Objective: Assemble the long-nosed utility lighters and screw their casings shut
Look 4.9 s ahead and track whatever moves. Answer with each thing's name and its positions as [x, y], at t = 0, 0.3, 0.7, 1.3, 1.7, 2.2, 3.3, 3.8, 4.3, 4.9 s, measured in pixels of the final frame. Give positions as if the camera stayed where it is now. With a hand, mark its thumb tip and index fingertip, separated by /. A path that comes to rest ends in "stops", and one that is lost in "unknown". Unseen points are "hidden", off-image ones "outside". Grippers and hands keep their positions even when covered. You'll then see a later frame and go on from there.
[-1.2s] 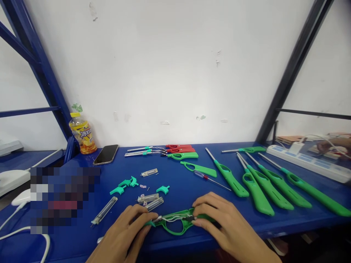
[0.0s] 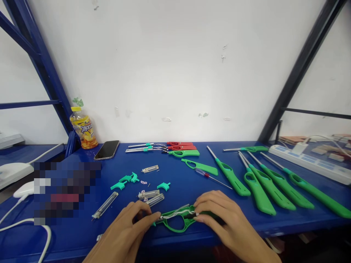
left hand: [143, 226]/[163, 216] [143, 226]/[163, 215] [139, 227]/[163, 215] [128, 233]/[162, 215] [142, 222]/[161, 212] [159, 181]/[165, 179] [144, 217]/[161, 210] [134, 223]/[161, 208] [141, 225]/[163, 206] [141, 228]/[161, 203]

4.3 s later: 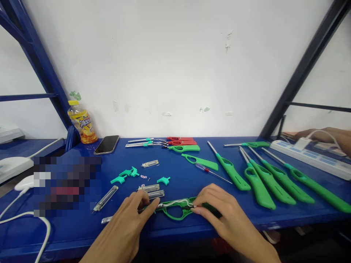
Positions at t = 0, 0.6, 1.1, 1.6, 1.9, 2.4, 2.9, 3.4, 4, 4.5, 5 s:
teal plastic trigger: [163, 180] [163, 180] [163, 180] [163, 180] [164, 180] [171, 196] [182, 207] stops
left hand: [141, 217]/[162, 199] [141, 220]/[161, 197] [129, 216]/[159, 202] [150, 190]/[163, 186] [159, 178]/[165, 174] [147, 196]/[169, 189] [158, 210]/[181, 200] [159, 206]/[181, 201] [169, 200]/[180, 203] [173, 203]/[181, 204] [173, 201]/[179, 207]
right hand: [194, 207]/[195, 212] [194, 206]/[194, 211] [194, 206]/[195, 211] [193, 205]/[195, 212] [193, 205]/[195, 211] [193, 205]/[195, 211] [194, 206]/[194, 212] [194, 205]/[193, 211] [194, 204]/[195, 211] [196, 199]/[195, 206] [194, 201]/[195, 207]

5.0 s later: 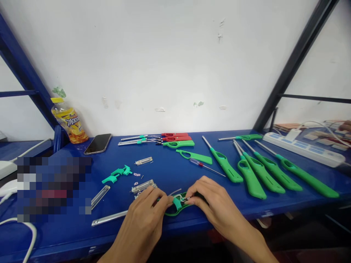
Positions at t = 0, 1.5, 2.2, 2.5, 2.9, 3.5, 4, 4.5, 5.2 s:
left hand: [166, 198]/[173, 203] [164, 198]/[173, 203] [159, 196]/[174, 195] [158, 196]/[173, 195] [159, 197]/[173, 195] [170, 205]/[176, 198] stops
right hand: [188, 196]/[188, 202] [186, 197]/[188, 204] [187, 197]/[187, 202] [186, 197]/[186, 202] [186, 198]/[186, 202] [186, 202]/[185, 206] [183, 202]/[187, 209] [184, 202]/[186, 210] [185, 202]/[184, 210]

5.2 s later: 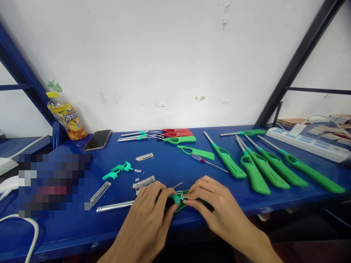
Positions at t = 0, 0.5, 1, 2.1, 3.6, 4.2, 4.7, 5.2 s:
left hand: [171, 202]/[177, 195] [174, 203]/[179, 195] [173, 201]/[178, 195] [174, 202]/[178, 195] [176, 203]/[180, 196] [172, 203]/[176, 191] [152, 198]/[157, 196] [153, 196]/[161, 203]
right hand: [187, 199]/[187, 206] [187, 195]/[187, 203] [186, 198]/[188, 202] [186, 198]/[189, 207] [189, 204]/[193, 211] [187, 204]/[188, 202] stops

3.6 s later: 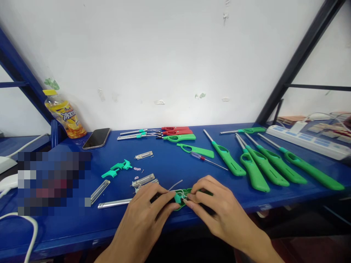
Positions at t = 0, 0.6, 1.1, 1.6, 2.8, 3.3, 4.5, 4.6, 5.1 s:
open green lighter casing with metal nozzle: [181, 202] [177, 202] [173, 201] stops
clear gas cartridge: [144, 155] [144, 155] [144, 155] [144, 155] [144, 155] [141, 157] [154, 153] stops
tiny metal valve lever: [137, 178] [137, 178] [137, 178] [137, 178] [137, 178] [137, 178] [136, 177] [137, 177] [141, 161]
left hand: [176, 201]/[179, 194] [172, 201]/[175, 189] [151, 196]/[156, 194] [152, 194]/[160, 201] [127, 165]/[132, 168] [127, 171]/[133, 171] [132, 174]/[135, 180] [132, 174]/[135, 180] [137, 161]/[142, 164]
right hand: [189, 201]/[192, 209] [187, 202]/[187, 200] [186, 202]/[186, 200] [185, 202]/[186, 200] [180, 144]/[182, 143] [148, 160]/[146, 158] [151, 157]/[145, 154] [151, 159]/[148, 155] [152, 164]/[152, 154]

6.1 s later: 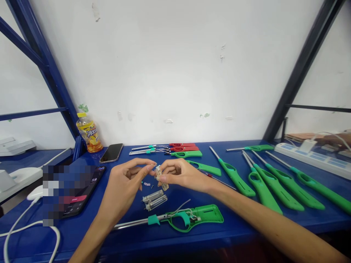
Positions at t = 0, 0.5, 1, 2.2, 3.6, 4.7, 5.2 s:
clear gas cartridge: [162, 178] [160, 180] [161, 177] [162, 178] [163, 171] [201, 186] [205, 208]
left hand: [156, 164]/[155, 167] [155, 165]/[156, 167] [151, 167]/[153, 171] [148, 166]/[153, 169] [154, 168]/[159, 170] [176, 196]/[183, 194] [172, 213]/[182, 202]
right hand: [157, 181]/[155, 178] [156, 182]/[153, 180] [154, 182]/[154, 179] [159, 179]/[165, 191] [161, 174]/[158, 171] [207, 185]/[198, 189] [195, 213]/[197, 215]

